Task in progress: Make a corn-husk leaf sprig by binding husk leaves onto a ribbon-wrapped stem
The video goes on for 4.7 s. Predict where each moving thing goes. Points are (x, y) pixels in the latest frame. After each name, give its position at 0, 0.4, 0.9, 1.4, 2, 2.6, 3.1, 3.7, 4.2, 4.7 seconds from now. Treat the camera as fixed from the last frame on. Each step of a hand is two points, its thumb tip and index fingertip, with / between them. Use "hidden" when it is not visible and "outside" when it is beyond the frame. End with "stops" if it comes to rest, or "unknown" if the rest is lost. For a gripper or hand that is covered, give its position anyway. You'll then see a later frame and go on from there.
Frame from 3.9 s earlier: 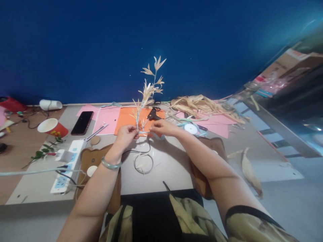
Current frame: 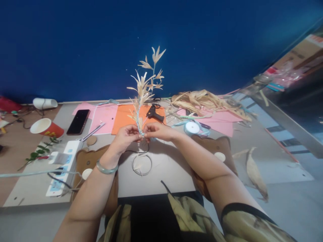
corn-husk leaf sprig with ribbon-wrapped stem: (139, 106) (127, 108) (129, 108) (138, 110) (149, 111) (142, 108) (142, 109) (136, 107) (134, 108) (137, 108)
left hand: (145, 136)/(140, 132) (144, 135)/(139, 131) (143, 135)/(139, 132) (144, 139)/(141, 135) (148, 142)/(146, 138) (146, 137)/(142, 133) (146, 139)/(141, 134) (143, 138)/(139, 134) stops
right hand: (144, 136)/(145, 135) (143, 137)/(147, 135) (139, 133)/(142, 130) (141, 128)/(146, 119) (143, 125)/(147, 126) (143, 123)/(142, 134) (144, 139)/(146, 138) (139, 135)/(142, 135) stops

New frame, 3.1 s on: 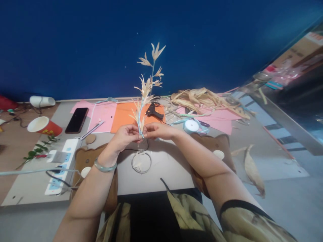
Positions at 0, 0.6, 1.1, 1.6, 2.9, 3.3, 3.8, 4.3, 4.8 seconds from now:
corn-husk leaf sprig with ribbon-wrapped stem: (141, 106) (135, 105) (134, 106) (137, 106) (141, 106) (135, 105) (136, 106) (135, 105) (130, 108)
left hand: (145, 137)/(140, 132) (142, 136)/(139, 132) (142, 135)/(141, 131) (140, 135)/(140, 131) (140, 135)/(141, 133) (140, 128)/(140, 132) (139, 129)/(137, 135) stops
right hand: (143, 137)/(146, 136) (139, 133)/(142, 133) (138, 134)/(139, 134) (139, 132)/(141, 135) (139, 132)/(142, 134) (139, 131)/(141, 133) (141, 134)/(142, 136) (140, 133)/(142, 135) (139, 136)/(139, 135)

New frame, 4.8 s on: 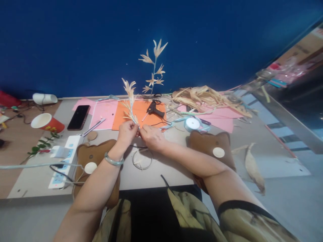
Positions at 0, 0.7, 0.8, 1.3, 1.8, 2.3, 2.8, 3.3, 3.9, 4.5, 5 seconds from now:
corn-husk leaf sprig with ribbon-wrapped stem: (131, 106) (128, 103) (125, 103) (127, 100) (127, 102) (129, 102) (133, 103) (129, 102) (129, 102) (134, 102) (134, 102)
left hand: (139, 124)/(138, 130) (141, 123)/(139, 129) (143, 123)/(140, 127) (142, 126)/(140, 126) (143, 124)/(139, 126) (142, 126)/(138, 127) (144, 129)/(141, 129) (140, 128)/(139, 127) (141, 127)/(138, 128) (143, 130)/(140, 130) (144, 130)/(142, 130)
right hand: (141, 133)/(140, 133) (141, 129)/(143, 130) (142, 128)/(144, 129) (142, 128)/(144, 129) (141, 126)/(144, 128) (142, 130)/(145, 129) (144, 133)/(147, 131) (143, 132)/(144, 131) (141, 130)/(142, 130) (142, 135)/(144, 131) (143, 132)/(147, 133)

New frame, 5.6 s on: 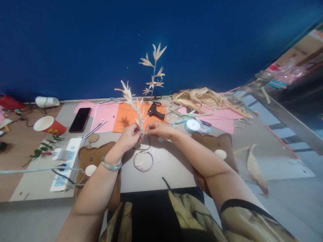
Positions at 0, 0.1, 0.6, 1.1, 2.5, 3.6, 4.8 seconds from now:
corn-husk leaf sprig with ribbon-wrapped stem: (133, 106) (131, 106) (126, 106) (124, 106) (126, 106) (120, 107) (127, 102)
left hand: (144, 131)/(142, 132) (143, 131)/(140, 131) (140, 130)/(139, 130) (141, 128)/(139, 128) (142, 125)/(144, 124) (140, 127)/(140, 129) (141, 126)/(137, 129)

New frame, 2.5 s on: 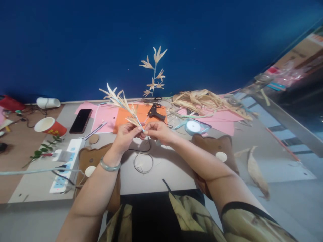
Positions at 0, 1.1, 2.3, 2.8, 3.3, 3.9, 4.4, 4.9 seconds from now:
corn-husk leaf sprig with ribbon-wrapped stem: (127, 108) (121, 109) (127, 104) (131, 104) (132, 104) (125, 105) (133, 104) (137, 100)
left hand: (143, 127)/(144, 125) (140, 129)/(140, 131) (141, 128)/(138, 131) (143, 132)/(145, 129) (143, 128)/(140, 131) (144, 127)/(140, 129) (143, 128)/(143, 129) (143, 127)/(140, 128)

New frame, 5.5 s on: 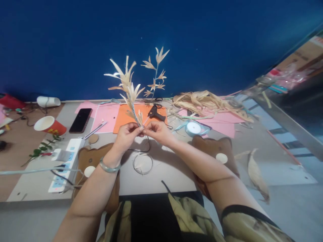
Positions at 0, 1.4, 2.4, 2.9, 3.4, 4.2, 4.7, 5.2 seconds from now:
corn-husk leaf sprig with ribbon-wrapped stem: (131, 103) (131, 104) (125, 103) (133, 100) (132, 102) (146, 109) (150, 107) (145, 110)
right hand: (142, 131)/(145, 133) (143, 136)/(144, 136) (144, 128)/(145, 132) (144, 125)/(147, 128) (143, 128)/(148, 129) (144, 127)/(145, 127) (146, 127)/(148, 125) (146, 132)/(147, 134)

